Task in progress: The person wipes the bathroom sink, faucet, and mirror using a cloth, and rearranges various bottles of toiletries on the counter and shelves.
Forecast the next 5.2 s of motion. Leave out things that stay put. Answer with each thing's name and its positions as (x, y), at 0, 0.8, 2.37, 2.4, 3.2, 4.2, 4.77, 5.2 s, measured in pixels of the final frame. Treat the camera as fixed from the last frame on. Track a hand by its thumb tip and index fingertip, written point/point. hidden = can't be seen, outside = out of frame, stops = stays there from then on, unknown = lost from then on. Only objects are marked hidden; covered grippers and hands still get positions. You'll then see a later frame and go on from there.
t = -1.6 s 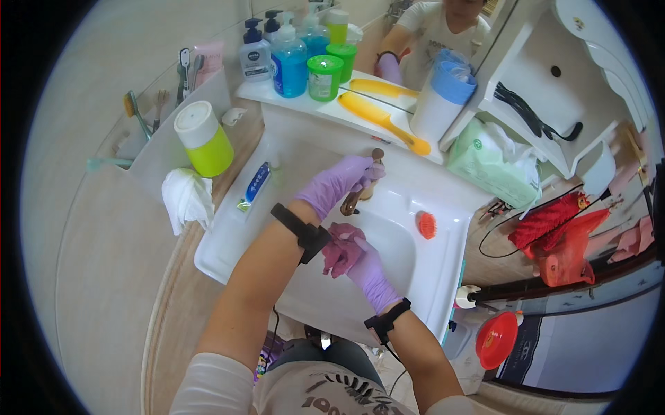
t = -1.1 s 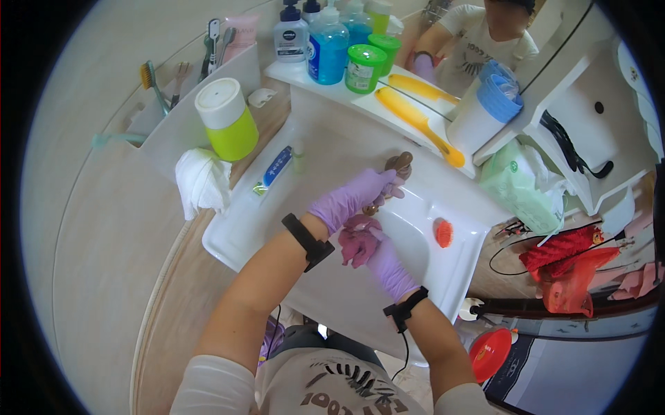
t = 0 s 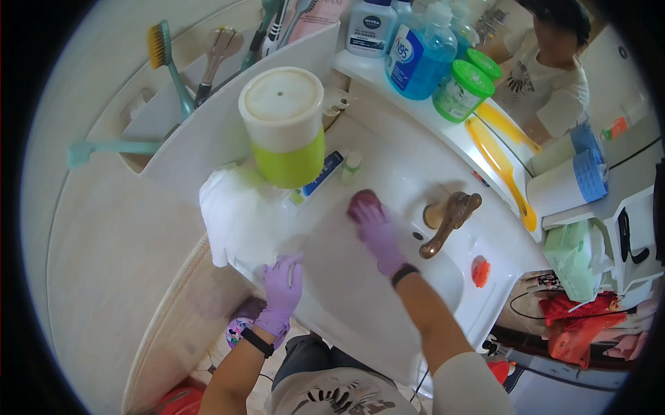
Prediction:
pink cleaning cloth: (364, 205) (398, 192) (463, 225) (466, 231) (499, 224) (536, 256) (536, 251) (529, 246)
left hand: (301, 264)/(300, 256) (304, 260)/(307, 258) (320, 251)/(322, 252) (322, 251)/(324, 253) (336, 249)/(336, 247) (346, 252)/(346, 250) (369, 253)/(368, 254) (341, 253)/(341, 253)
right hand: (360, 234)/(353, 213) (388, 202)/(399, 177) (460, 231)/(467, 219) (464, 236)/(472, 224) (505, 215)/(505, 216) (549, 253)/(543, 247) (539, 265)/(543, 261) (522, 227)/(518, 224)

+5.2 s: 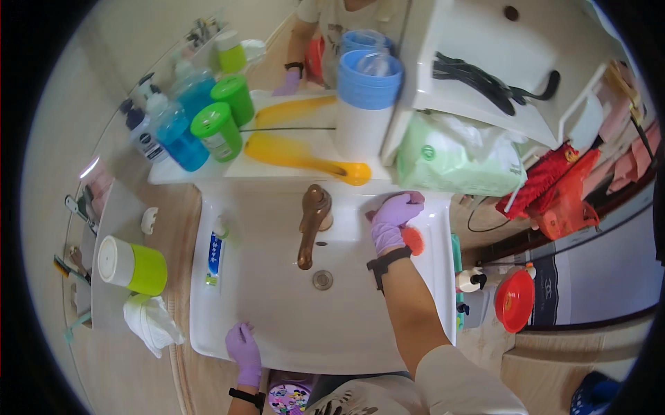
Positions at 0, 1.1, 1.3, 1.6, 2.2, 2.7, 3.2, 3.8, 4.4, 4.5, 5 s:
pink cleaning cloth: (397, 204) (332, 234) (331, 241) (326, 244) (335, 238) (322, 243) (257, 267) (268, 251) (267, 250) (262, 246) (259, 244)
left hand: (230, 333)/(234, 332) (227, 339)/(231, 338) (229, 339)/(232, 339) (233, 337)/(235, 337) (232, 339)/(235, 338) (229, 339)/(230, 336) (273, 270)/(266, 252) (258, 241)/(259, 230) (258, 235)/(259, 232) (257, 232)/(258, 233) (257, 229)/(255, 228)
right hand: (374, 195)/(369, 195) (321, 237)/(319, 228) (318, 251)/(316, 243) (318, 248)/(316, 237) (319, 253)/(319, 246) (299, 256)/(303, 246) (280, 257)/(275, 256) (313, 312)/(310, 306) (309, 322)/(304, 316) unknown

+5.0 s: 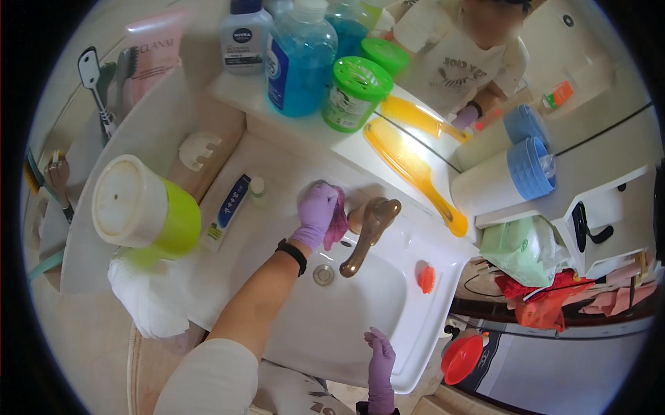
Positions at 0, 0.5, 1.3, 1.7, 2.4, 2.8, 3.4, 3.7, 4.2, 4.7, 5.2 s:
pink cleaning cloth: (330, 213) (337, 212) (348, 205) (326, 220) (337, 220) (339, 216) (328, 222) (324, 220) (323, 214) (374, 242) (401, 240)
left hand: (338, 196)/(335, 194) (337, 190)/(335, 186) (354, 193)/(352, 187) (356, 206)/(358, 203) (336, 228)/(341, 208) (347, 232)/(350, 212) (335, 240)/(339, 217) (341, 230)/(341, 208) (355, 221)/(358, 208) (394, 254)/(397, 236) (423, 258)/(414, 231)
right hand: (374, 337)/(369, 328) (387, 343)/(382, 334) (381, 340)/(377, 332) (376, 341)/(372, 332) (369, 342)/(364, 333) (366, 344)/(361, 335) (362, 348)/(357, 340) (369, 349)/(364, 340) (369, 343)/(365, 335) (383, 342)/(379, 333) (404, 353)/(400, 346)

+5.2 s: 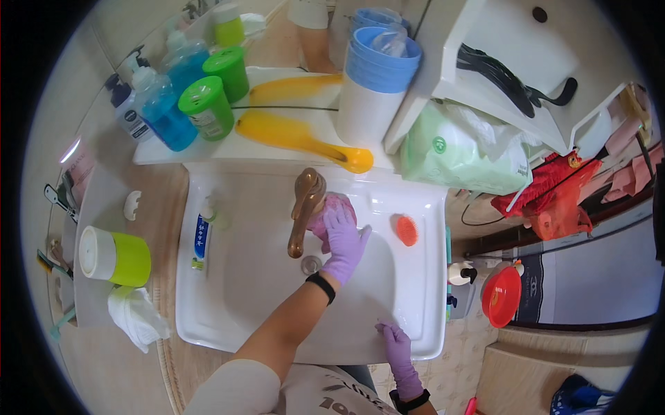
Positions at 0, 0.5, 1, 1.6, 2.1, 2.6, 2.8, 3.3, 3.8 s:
pink cleaning cloth: (335, 216) (368, 217) (385, 209) (409, 206) (425, 214) (438, 230) (449, 229) (461, 216) (462, 217)
small round orange-red scrub brush: (405, 229) (405, 229) (405, 229) (405, 229) (378, 295) (320, 252) stops
left hand: (367, 224)/(344, 203) (385, 231)/(379, 207) (400, 225)/(404, 207) (423, 222)/(430, 206) (437, 231)/(443, 215) (462, 255)/(458, 250) (464, 249)/(467, 242) (474, 210)/(479, 187) (473, 227)/(477, 205)
right hand: (386, 326)/(380, 320) (397, 328)/(391, 322) (395, 325)/(390, 319) (426, 285)/(435, 270) (398, 296)/(408, 285) (415, 321)/(419, 306) (425, 332)/(428, 319) (455, 333)/(456, 325) (459, 332)/(460, 323)

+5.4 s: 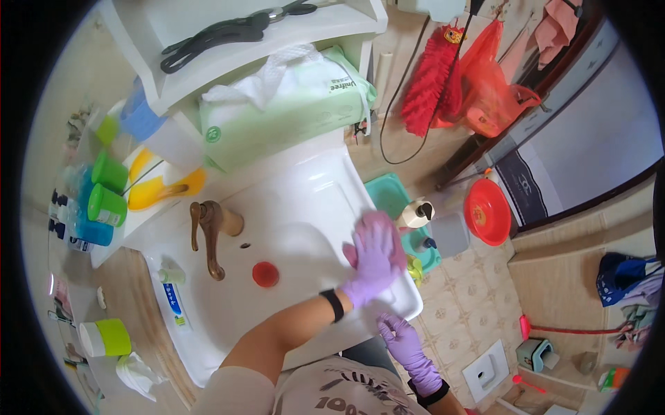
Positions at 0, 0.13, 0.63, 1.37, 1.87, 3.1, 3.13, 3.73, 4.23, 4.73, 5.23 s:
pink cleaning cloth: (376, 241) (378, 280) (355, 242) (235, 304) (286, 347) (255, 270) (263, 266) (301, 282) (301, 256) (298, 235) (335, 305)
small round orange-red scrub brush: (265, 274) (265, 274) (265, 274) (265, 274) (264, 294) (309, 315) (314, 317) (341, 331) (348, 335) (376, 330) (373, 328)
left hand: (392, 255)/(380, 221) (391, 299)/(390, 264) (372, 263)/(363, 235) (252, 317)/(239, 296) (288, 365)/(295, 357) (262, 255)/(256, 258) (267, 252)/(263, 255) (320, 292)/(314, 276) (318, 262)/(300, 244) (319, 231)/(298, 214) (366, 319)/(365, 300)
right hand: (382, 323)/(382, 312) (378, 331)/(378, 322) (397, 332)/(397, 324) (346, 340)/(343, 329) (263, 298)/(258, 284) (303, 319)/(301, 306) (308, 322)/(307, 310) (332, 340)/(332, 326) (342, 341)/(342, 329) (368, 336)/(371, 323) (367, 335)/(369, 321)

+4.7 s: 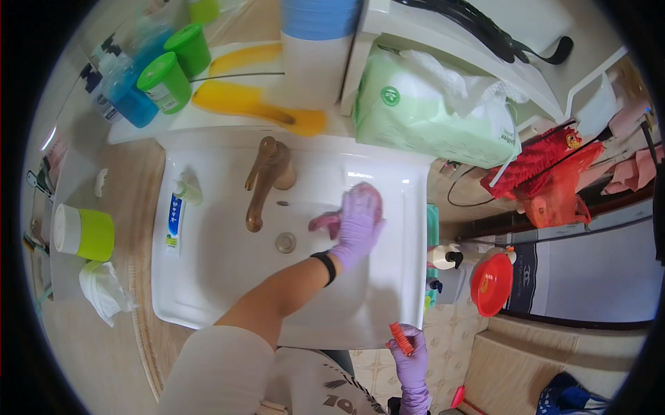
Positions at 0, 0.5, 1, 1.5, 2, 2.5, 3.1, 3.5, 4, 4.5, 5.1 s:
pink cleaning cloth: (357, 210) (363, 296) (221, 264) (291, 264) (241, 300) (347, 299) (330, 197) (314, 198) (317, 207) (357, 277) (349, 312)
small round orange-red scrub brush: (401, 338) (401, 336) (336, 327) (336, 328) (328, 327) (385, 243) (376, 202) (369, 212) (381, 205) stops
left hand: (380, 217)/(369, 190) (387, 322)/(394, 304) (242, 288)/(245, 270) (300, 275)/(306, 258) (260, 315)/(252, 294) (353, 326)/(364, 299) (338, 213)/(338, 185) (322, 215)/(317, 186) (323, 220)/(329, 197) (375, 302)/(386, 283) (358, 348)/(373, 336)
right hand: (391, 341)/(401, 330) (390, 339)/(400, 327) (329, 332)/(336, 318) (329, 334)/(336, 320) (324, 329)/(328, 316) (386, 239)/(391, 234) (400, 219)/(423, 212) (365, 226)/(367, 202) (370, 233)/(378, 206) (407, 293)/(415, 270) (395, 319)/(404, 300)

